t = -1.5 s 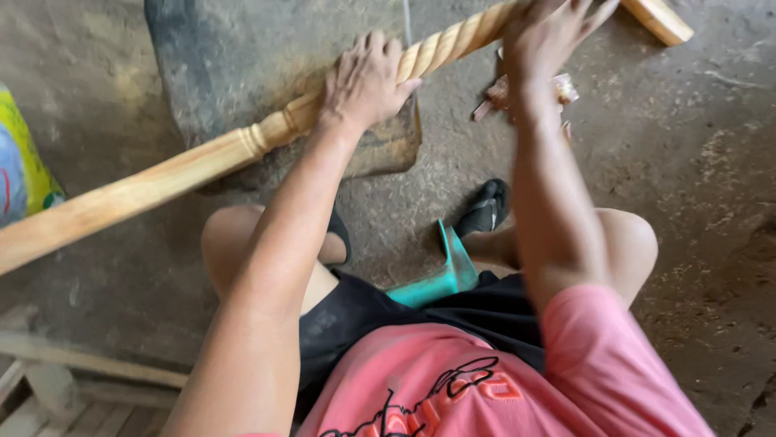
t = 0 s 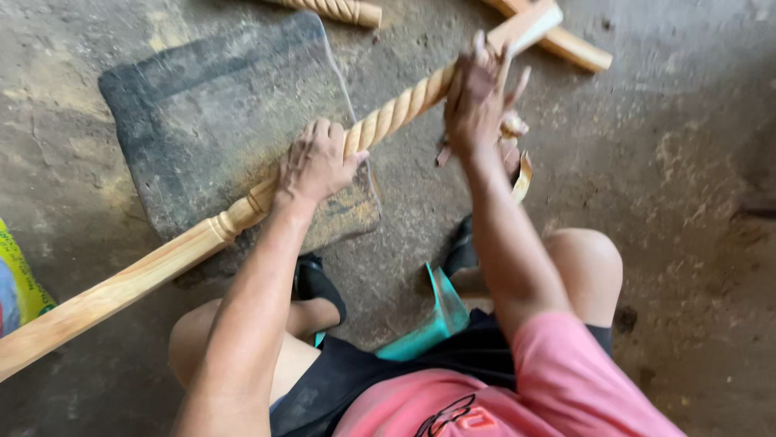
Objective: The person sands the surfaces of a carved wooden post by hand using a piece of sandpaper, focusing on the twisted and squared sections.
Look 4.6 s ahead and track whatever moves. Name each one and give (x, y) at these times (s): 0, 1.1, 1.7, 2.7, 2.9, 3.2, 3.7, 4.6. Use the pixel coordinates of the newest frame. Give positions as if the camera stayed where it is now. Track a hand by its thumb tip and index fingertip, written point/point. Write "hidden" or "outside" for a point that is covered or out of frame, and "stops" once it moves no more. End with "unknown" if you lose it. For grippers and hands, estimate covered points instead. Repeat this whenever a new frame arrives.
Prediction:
folded reddish-brown sandpaper: (474, 75) (498, 168) (453, 94) (458, 84) (408, 145) (417, 122) (449, 90) (427, 140)
left hand: (363, 155)/(339, 142) (364, 172)/(324, 144) (361, 181)/(328, 167) (363, 178)/(332, 156) (363, 175)/(333, 154) (364, 167)/(333, 157) (365, 176)/(334, 155) (361, 176)/(330, 152)
right hand: (469, 58)/(476, 36) (468, 175)/(476, 160) (434, 113)/(449, 95) (427, 114)/(448, 95) (420, 109)/(441, 82) (438, 96)/(449, 73) (436, 102)/(450, 81) (436, 118)/(444, 98)

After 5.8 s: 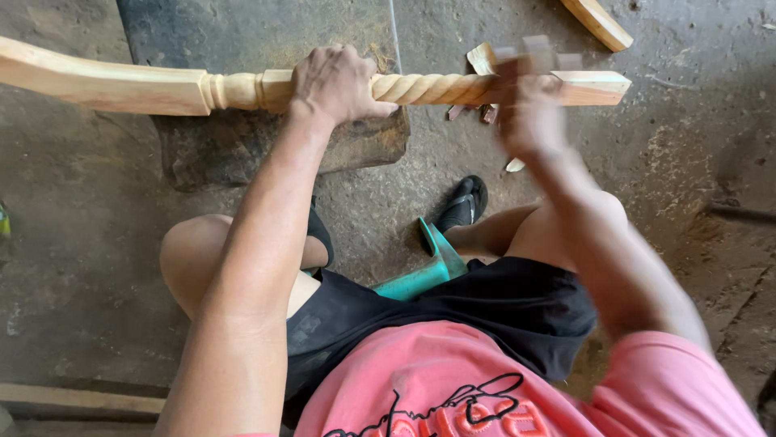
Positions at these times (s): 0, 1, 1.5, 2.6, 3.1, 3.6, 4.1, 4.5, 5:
long carved wooden post with twisted section: (278, 91) (252, 110) (275, 106) (283, 131) (283, 124) (283, 132) (281, 133) (278, 125) (286, 127)
folded reddish-brown sandpaper: (515, 70) (538, 118) (508, 102) (500, 7) (474, 21) (502, 3) (478, 39) (462, 28) outside
left hand: (392, 109)/(352, 88) (368, 123)/(335, 91) (412, 106)/(381, 68) (418, 75)/(392, 56) (406, 71)/(387, 49) (411, 77)/(387, 55) (411, 79)/(387, 54) (406, 71)/(382, 51) (412, 75)/(385, 58)
right hand: (493, 92)/(483, 62) (517, 117)/(519, 103) (490, 116)/(501, 106) (485, 18)/outside (472, 20)/outside (498, 8)/outside (510, 5)/outside (482, 22)/outside (503, 0)/outside

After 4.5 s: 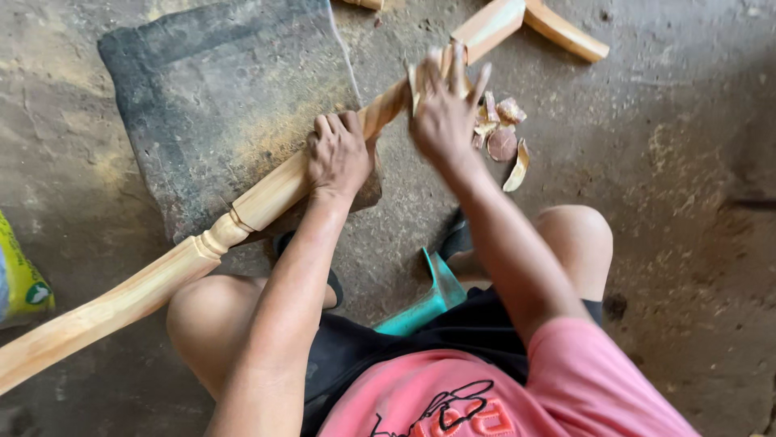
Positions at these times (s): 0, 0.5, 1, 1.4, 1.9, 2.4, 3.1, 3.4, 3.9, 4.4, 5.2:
long carved wooden post with twisted section: (259, 204) (264, 206) (259, 204) (255, 203) (250, 200) (243, 193) (252, 195) (252, 195) (250, 198) (253, 194) (241, 184)
folded reddish-brown sandpaper: (415, 87) (450, 46) (413, 85) (386, 120) (408, 96) (433, 68) (428, 67) (439, 57) (393, 121) (455, 53) (401, 117)
right hand: (430, 81)/(428, 49) (449, 56)/(450, 20) (432, 80)/(434, 53) (408, 109)/(411, 84) unknown

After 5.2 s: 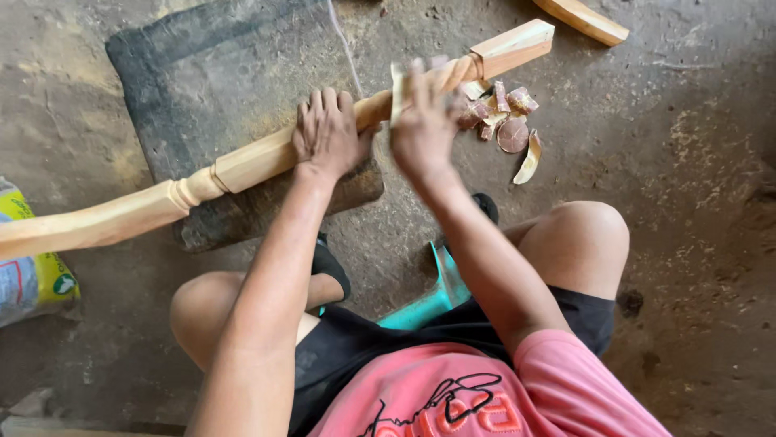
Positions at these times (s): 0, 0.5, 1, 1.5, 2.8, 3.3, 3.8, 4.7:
long carved wooden post with twisted section: (246, 165) (249, 160) (284, 183) (281, 170) (279, 155) stops
folded reddish-brown sandpaper: (399, 92) (523, 134) (501, 152) (500, 136) (404, 80) (408, 56) (410, 61) (393, 109)
left hand: (368, 126)/(344, 112) (342, 157)/(307, 116) (299, 191)/(278, 167) (349, 176)/(316, 136) (355, 136)/(328, 113) (356, 134)/(329, 108) (355, 133)/(328, 108) (351, 139)/(326, 112)
right hand: (408, 96)/(412, 64) (501, 151)/(493, 135) (494, 170)/(500, 165) (491, 157)/(497, 149) (402, 89)/(416, 55) (405, 60)/(410, 49) (422, 52)/(426, 12) (402, 97)/(408, 76)

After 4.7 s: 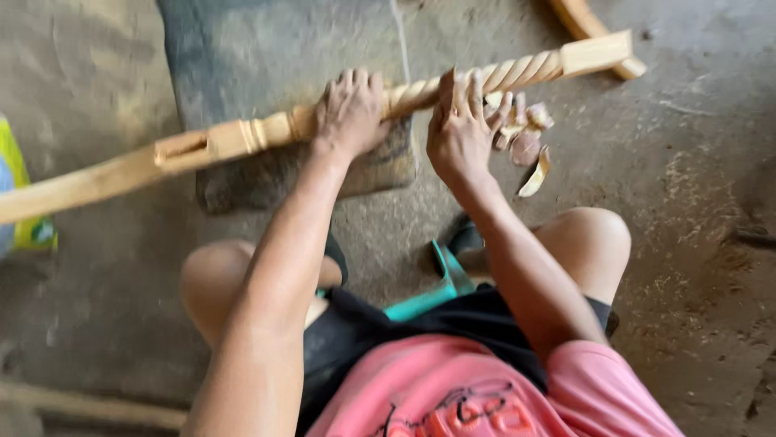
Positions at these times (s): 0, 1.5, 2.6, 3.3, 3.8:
long carved wooden post with twisted section: (310, 120) hidden (375, 171) stops
folded reddish-brown sandpaper: (446, 91) (540, 162) (549, 152) (501, 171) (487, 159)
right hand: (460, 80)/(467, 61) (524, 174)/(518, 166) (540, 168)/(538, 170) (497, 189)/(501, 175) (479, 176)/(488, 165)

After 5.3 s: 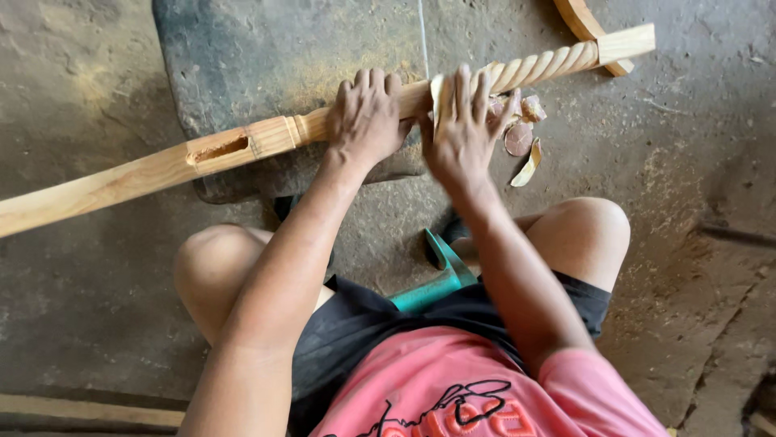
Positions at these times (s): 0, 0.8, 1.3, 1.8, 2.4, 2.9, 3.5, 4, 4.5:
long carved wooden post with twisted section: (346, 118) (345, 118) (351, 119) (355, 121) (348, 115) (344, 117) (343, 129) stops
folded reddish-brown sandpaper: (438, 100) (470, 65) (493, 68) (445, 117) (495, 67) (454, 115) (540, 120) (498, 77) (529, 53)
left hand: (414, 115)/(389, 83) (412, 116)/(389, 86) (412, 120)/(393, 86) (407, 122)/(390, 88) (410, 122)/(391, 89) (404, 123)/(387, 89) (408, 138)/(399, 92) (412, 135)/(402, 87) (413, 131)/(400, 85)
right hand: (446, 94)/(468, 59) (458, 83)/(468, 53) (476, 79)/(496, 50) (459, 98)/(478, 73) (496, 69)/(506, 46) (460, 128)/(470, 96) (525, 123)/(522, 114) (481, 92)/(504, 65) (528, 51)/(531, 41)

